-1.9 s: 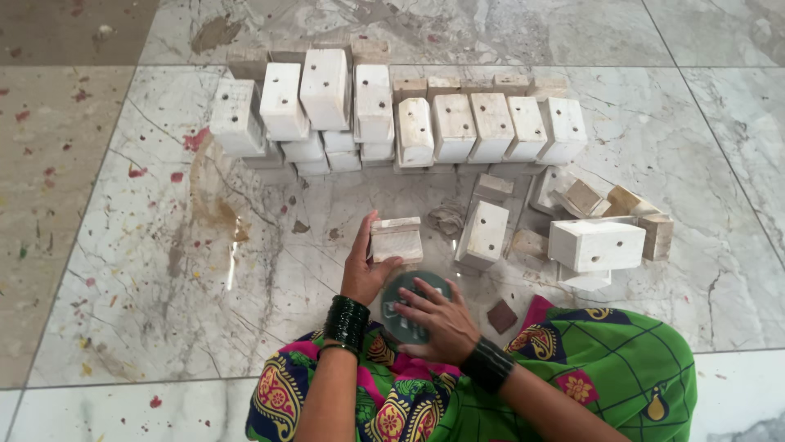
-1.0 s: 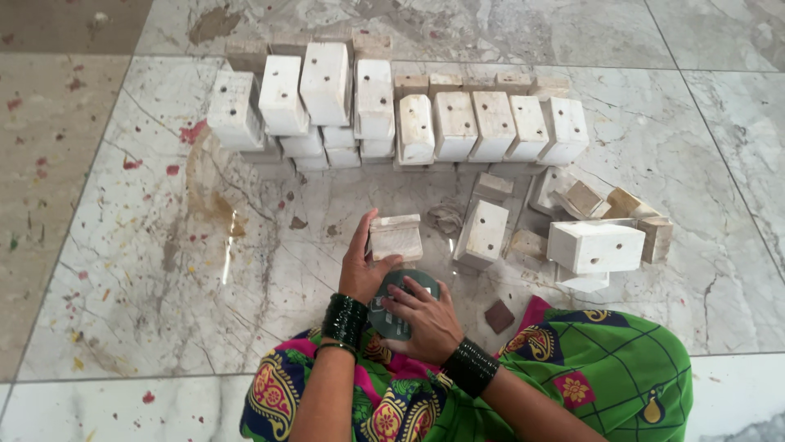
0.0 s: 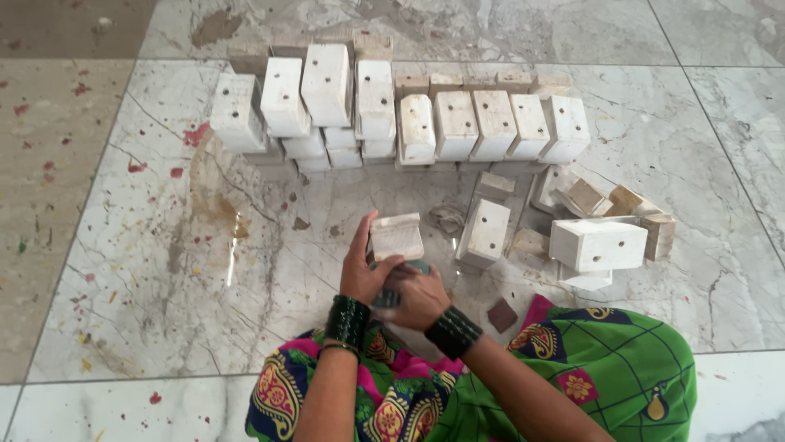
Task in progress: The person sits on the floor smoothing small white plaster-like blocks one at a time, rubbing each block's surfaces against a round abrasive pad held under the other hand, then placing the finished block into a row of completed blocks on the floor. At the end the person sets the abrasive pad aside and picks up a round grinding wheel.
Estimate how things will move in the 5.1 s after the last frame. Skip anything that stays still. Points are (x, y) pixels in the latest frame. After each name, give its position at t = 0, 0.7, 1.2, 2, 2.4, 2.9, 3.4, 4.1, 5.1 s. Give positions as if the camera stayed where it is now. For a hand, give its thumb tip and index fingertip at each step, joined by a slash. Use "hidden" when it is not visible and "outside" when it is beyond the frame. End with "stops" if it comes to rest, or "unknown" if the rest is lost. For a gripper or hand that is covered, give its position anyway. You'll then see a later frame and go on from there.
round dark green abrasive pad: (396, 286) (400, 282) (399, 294) (401, 282) (398, 289) (395, 299) (403, 290) (415, 291) (412, 299)
right hand: (378, 325)/(382, 290) (379, 312)/(389, 288) (380, 320)/(384, 284) (379, 308)/(390, 284) (379, 322)/(386, 291) (375, 332)/(374, 295) (381, 328)/(385, 291) (394, 327)/(397, 291) (396, 328)/(399, 290)

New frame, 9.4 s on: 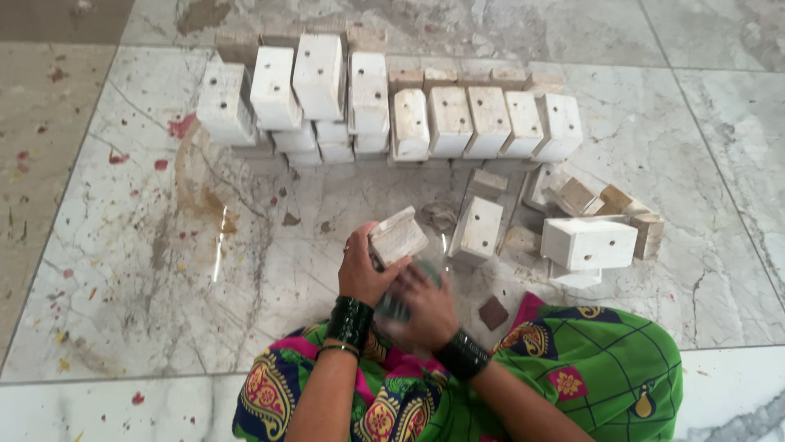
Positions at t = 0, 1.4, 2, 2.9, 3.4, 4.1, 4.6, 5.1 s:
round dark green abrasive pad: (404, 292) (401, 298) (415, 287) (433, 297) (433, 288) (421, 299) (417, 298) (410, 300)
left hand: (407, 259)/(374, 224) (407, 258)/(378, 220) (411, 258)/(381, 220) (423, 274)/(393, 214) (395, 248)/(384, 226) (381, 218)/(371, 211) (384, 213)/(380, 202) (393, 216)/(385, 209)
right hand: (384, 332)/(386, 292) (381, 336)/(384, 288) (391, 325)/(397, 278) (421, 313)/(429, 272) (404, 321)/(410, 281) (401, 334)/(401, 294) (397, 334)/(397, 295) (393, 341)/(389, 299)

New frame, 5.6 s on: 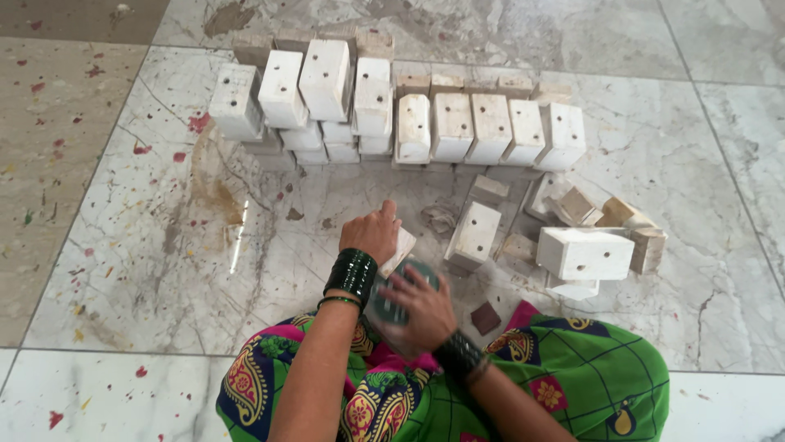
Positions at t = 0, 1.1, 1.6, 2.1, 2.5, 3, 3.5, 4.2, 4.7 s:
round dark green abrasive pad: (402, 295) (402, 300) (418, 284) (402, 317) (415, 301) (416, 292) (420, 287) (420, 282) (424, 288)
left hand: (399, 222)/(388, 212) (407, 222)/(390, 225) (408, 223)/(391, 225) (408, 222)/(390, 225) (405, 214)/(389, 218) (394, 206)/(381, 204) (396, 208)/(383, 205) (394, 217)/(381, 213) (416, 228)/(397, 221)
right hand: (384, 328)/(383, 290) (384, 335)/(380, 295) (395, 325)/(398, 286) (389, 350)/(384, 309) (395, 342)/(393, 301) (399, 327)/(396, 288) (399, 320)/(398, 280) (396, 319)/(397, 278) (403, 328)/(404, 288)

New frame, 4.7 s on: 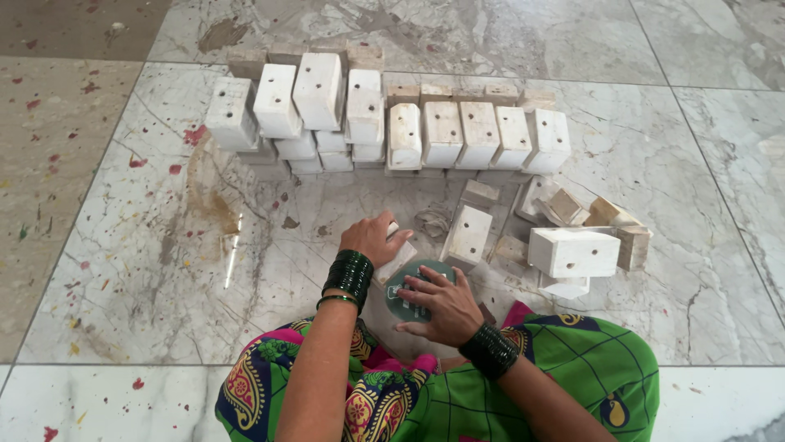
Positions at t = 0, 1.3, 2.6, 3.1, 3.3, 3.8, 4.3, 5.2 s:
round dark green abrasive pad: (420, 291) (395, 290) stops
left hand: (410, 232)/(391, 226) (413, 218)/(398, 234) stops
right hand: (399, 331)/(400, 292) (400, 306)/(387, 298) (404, 306)/(385, 300) (401, 306)/(388, 299) (399, 313)/(386, 303) (404, 311)/(386, 304) (407, 308)/(391, 299) (403, 311)/(396, 302)

